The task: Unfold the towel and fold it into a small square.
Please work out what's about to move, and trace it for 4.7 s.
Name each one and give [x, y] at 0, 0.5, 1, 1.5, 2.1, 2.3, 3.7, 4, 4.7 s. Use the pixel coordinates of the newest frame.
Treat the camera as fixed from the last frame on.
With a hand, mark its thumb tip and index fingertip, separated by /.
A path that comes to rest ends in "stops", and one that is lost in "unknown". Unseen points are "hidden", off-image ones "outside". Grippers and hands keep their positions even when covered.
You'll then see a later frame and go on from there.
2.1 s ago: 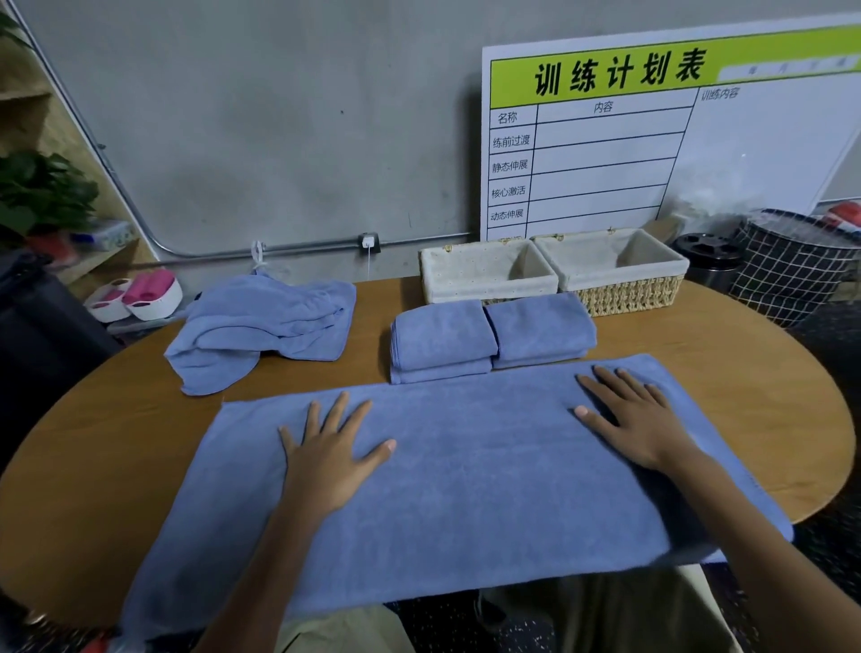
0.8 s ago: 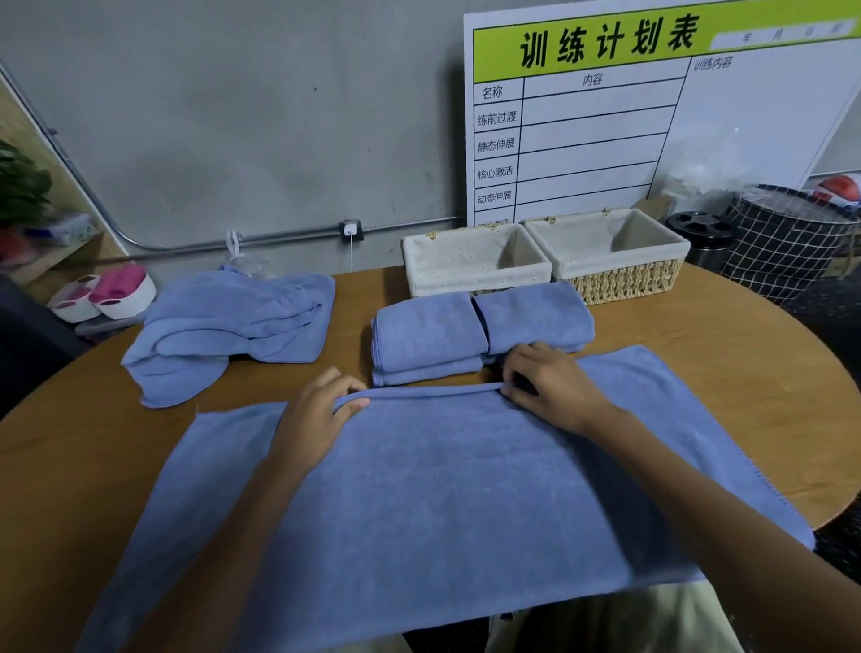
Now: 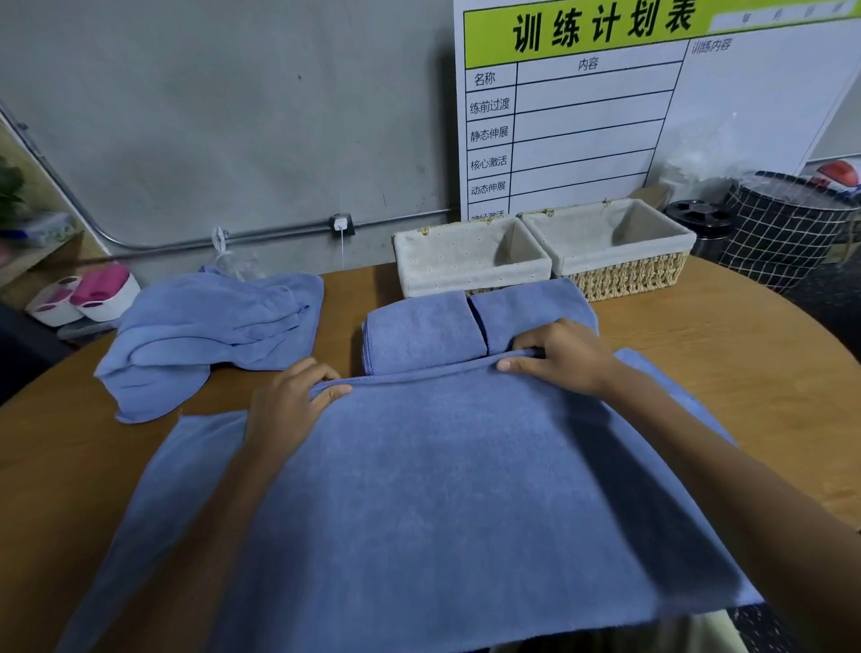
blue towel with printed logo: [430, 498] [444, 507] [451, 518] [449, 481] [450, 500] [445, 504] [425, 460] [432, 456] [436, 448]
left hand: [351, 383]/[335, 392] [326, 402]/[304, 408] [331, 480]/[309, 473] [320, 464]/[298, 461] [327, 550]/[302, 536] [326, 549]/[301, 535] [264, 535]/[234, 541] [289, 472]/[297, 471] [335, 465]/[321, 422]
right hand: [500, 362]/[536, 370] [531, 357]/[549, 365] [551, 421]/[564, 420] [574, 407]/[584, 404] [612, 475]/[617, 446] [607, 472]/[622, 453] [653, 446]/[671, 442] [599, 404]/[595, 402] [545, 428]/[535, 381]

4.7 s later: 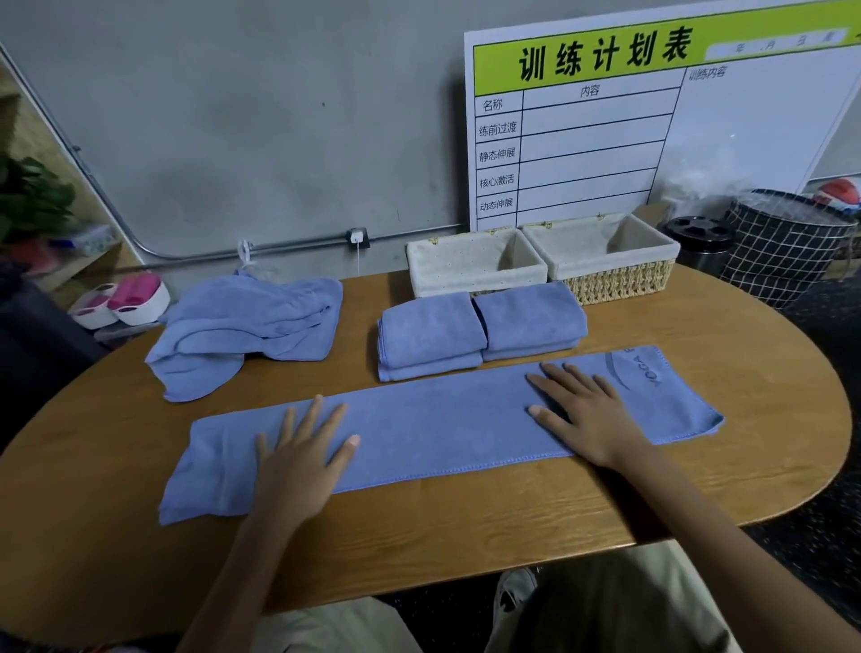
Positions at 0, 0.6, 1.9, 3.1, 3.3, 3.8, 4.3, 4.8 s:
left hand: [353, 439]/[341, 403] [201, 461]/[187, 446] [343, 421]/[327, 389] [725, 432]/[710, 397] [700, 415]/[735, 390] [713, 397]/[704, 399] [624, 368]/[634, 359] [457, 379]/[481, 372]
right hand: [536, 407]/[531, 371] [552, 405]/[544, 368] [572, 401]/[569, 366] [643, 363]/[653, 359] [643, 354]/[650, 349] [651, 340]/[642, 337] [647, 323]/[619, 313] [480, 303]/[482, 313]

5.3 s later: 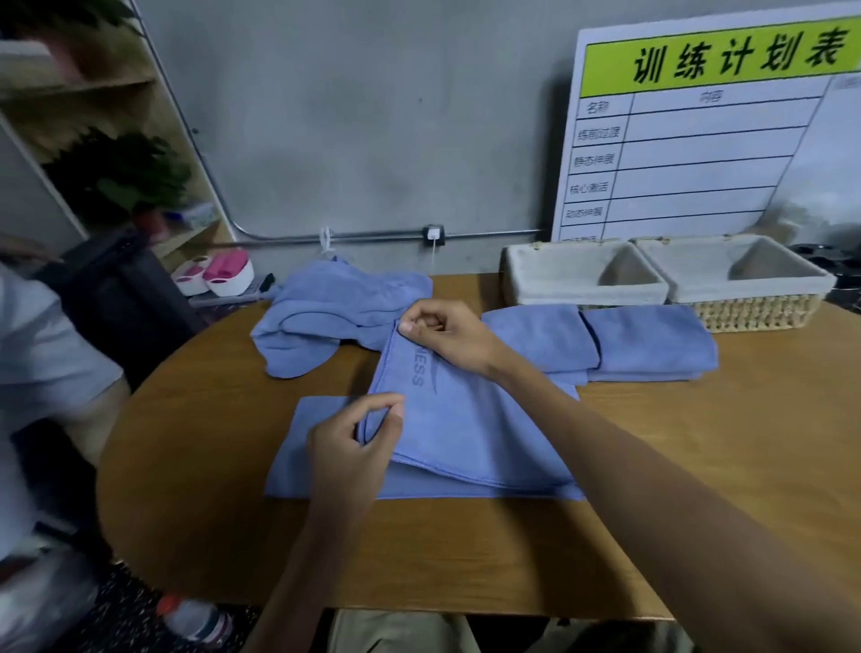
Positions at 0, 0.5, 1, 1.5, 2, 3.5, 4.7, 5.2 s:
blue towel with printed logo: [451, 438] [417, 447] [416, 446] [415, 445] [435, 445] [460, 450] [480, 455] [472, 453]
left hand: [396, 409]/[401, 401] [294, 447]/[301, 434] [294, 472]/[294, 451] [538, 482]/[539, 474] [595, 489]/[602, 480] [623, 489]/[635, 480] [574, 454]/[586, 442] [519, 467]/[519, 451]
right hand: [406, 326]/[409, 337] [312, 382]/[321, 389] [427, 389]/[427, 392] [517, 405]/[520, 404] [553, 405]/[563, 396] [583, 397]/[583, 399] [548, 359]/[544, 367] [511, 387]/[509, 391]

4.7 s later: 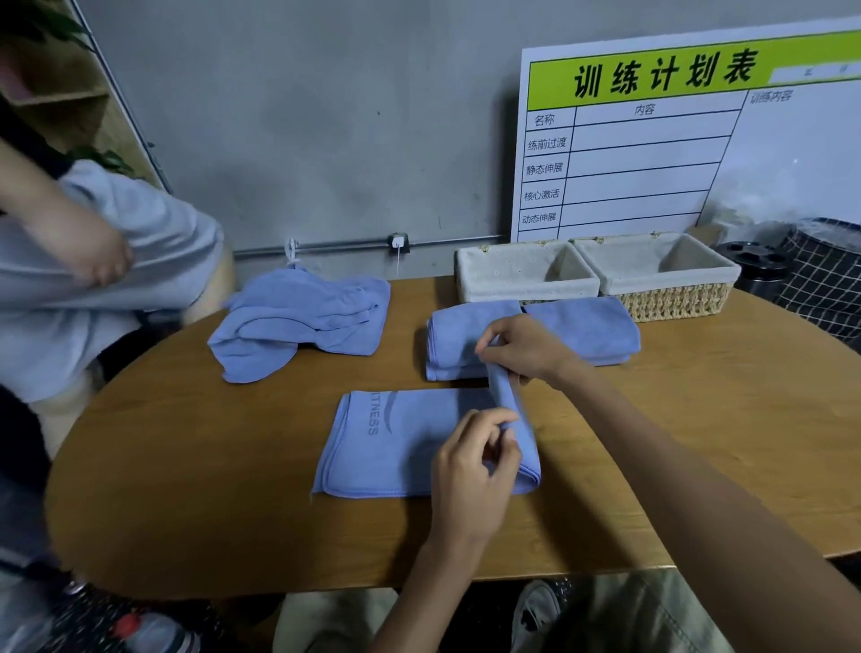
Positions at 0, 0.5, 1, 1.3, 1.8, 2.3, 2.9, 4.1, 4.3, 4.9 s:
blue towel with printed logo: [428, 442] [422, 442] [427, 441] [427, 440] [426, 440] [424, 441] [427, 440] [425, 438] [418, 438] [394, 431]
left hand: [505, 430]/[513, 418] [460, 449]/[461, 434] [468, 448]/[472, 444] [493, 471]/[511, 461] [546, 485]/[530, 459] [541, 485]/[526, 461] [538, 482]/[524, 462] [522, 468]/[502, 471] [506, 453]/[488, 466] [415, 421]/[411, 440]
right hand: [487, 349]/[484, 357] [456, 378]/[455, 382] [479, 392]/[479, 379] [487, 391]/[497, 387] [485, 392]/[499, 388] [483, 394]/[498, 391] [486, 390]/[502, 392] [487, 379]/[487, 370] [484, 369]/[479, 359] [443, 378]/[421, 353]

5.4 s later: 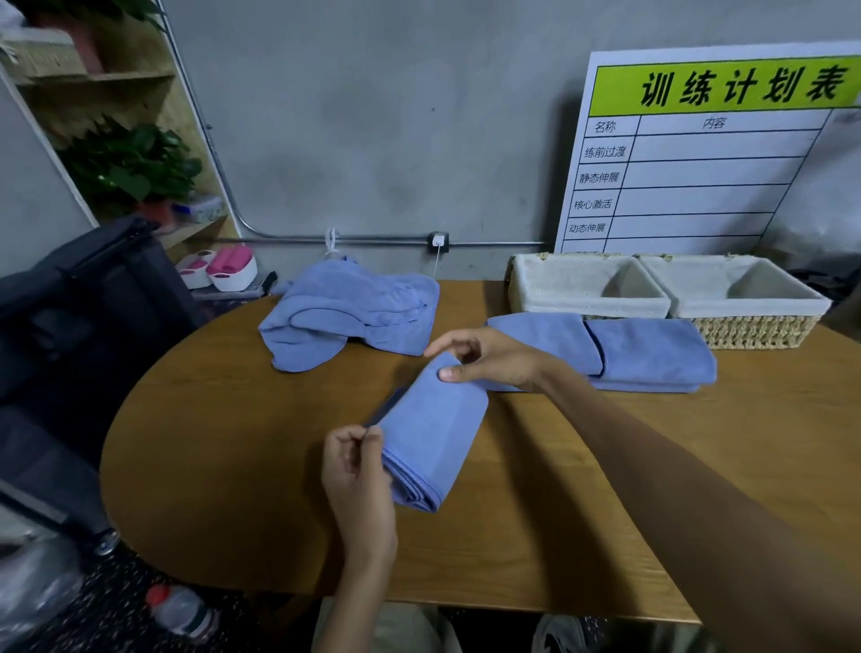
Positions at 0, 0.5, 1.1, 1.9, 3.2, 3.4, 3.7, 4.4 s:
blue towel with printed logo: [428, 434] [385, 438] [397, 430] [427, 382] [435, 360] stops
blue towel: [343, 308] [343, 308] [343, 308] [343, 308] [347, 307] [343, 304] [276, 245] [301, 330]
left hand: [372, 430]/[371, 444] [334, 427]/[322, 421] [389, 437]/[393, 411] [465, 399]/[462, 375] [347, 313]/[344, 311] [330, 289]/[328, 297] [216, 147]/[217, 158] [335, 264]/[322, 284]
right hand: [439, 373]/[429, 358] [383, 379]/[384, 379] [410, 387]/[419, 379] [515, 410]/[509, 399] [509, 411]/[505, 400] stops

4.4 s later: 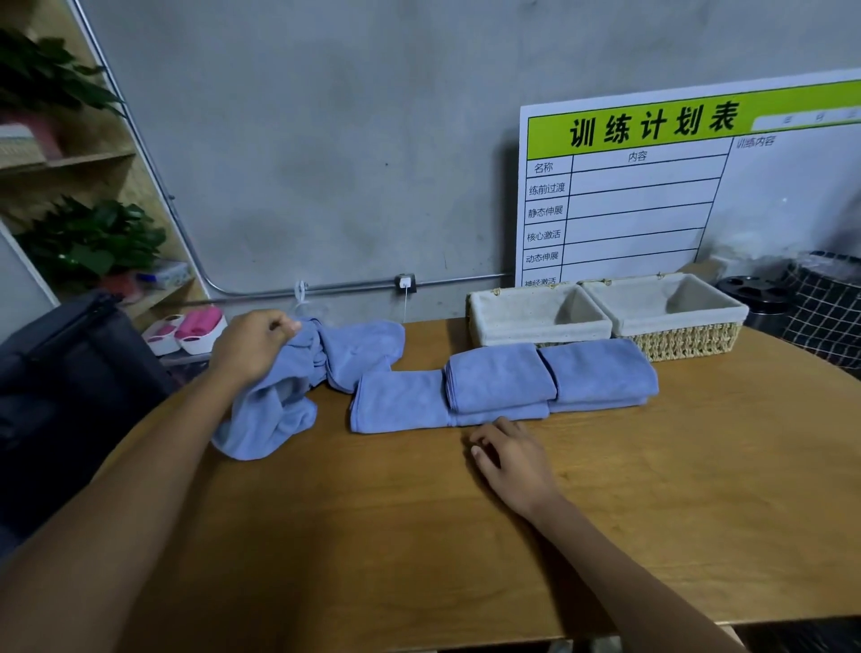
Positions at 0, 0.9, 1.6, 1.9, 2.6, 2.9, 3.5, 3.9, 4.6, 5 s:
blue towel: [266, 390] [325, 406] [456, 408] [485, 404] [488, 405] [471, 328] [485, 524] [483, 524] [466, 534] [496, 533]
left hand: [296, 324]/[285, 344] [370, 319]/[368, 328] [381, 311]/[345, 317] [376, 314]/[346, 319] [378, 323]/[353, 332] [354, 230]/[342, 254] [443, 475]/[437, 474] [455, 507]/[438, 456] [334, 483]/[316, 473] [459, 486]/[432, 447]
right hand: [474, 445]/[472, 439] [368, 335]/[378, 335] [511, 284]/[535, 288] [569, 309]/[612, 316] [572, 334]/[624, 330] [589, 260]/[635, 258] [527, 454]/[547, 483] [536, 462]/[535, 458] [560, 481]/[558, 469] [614, 475]/[623, 467]

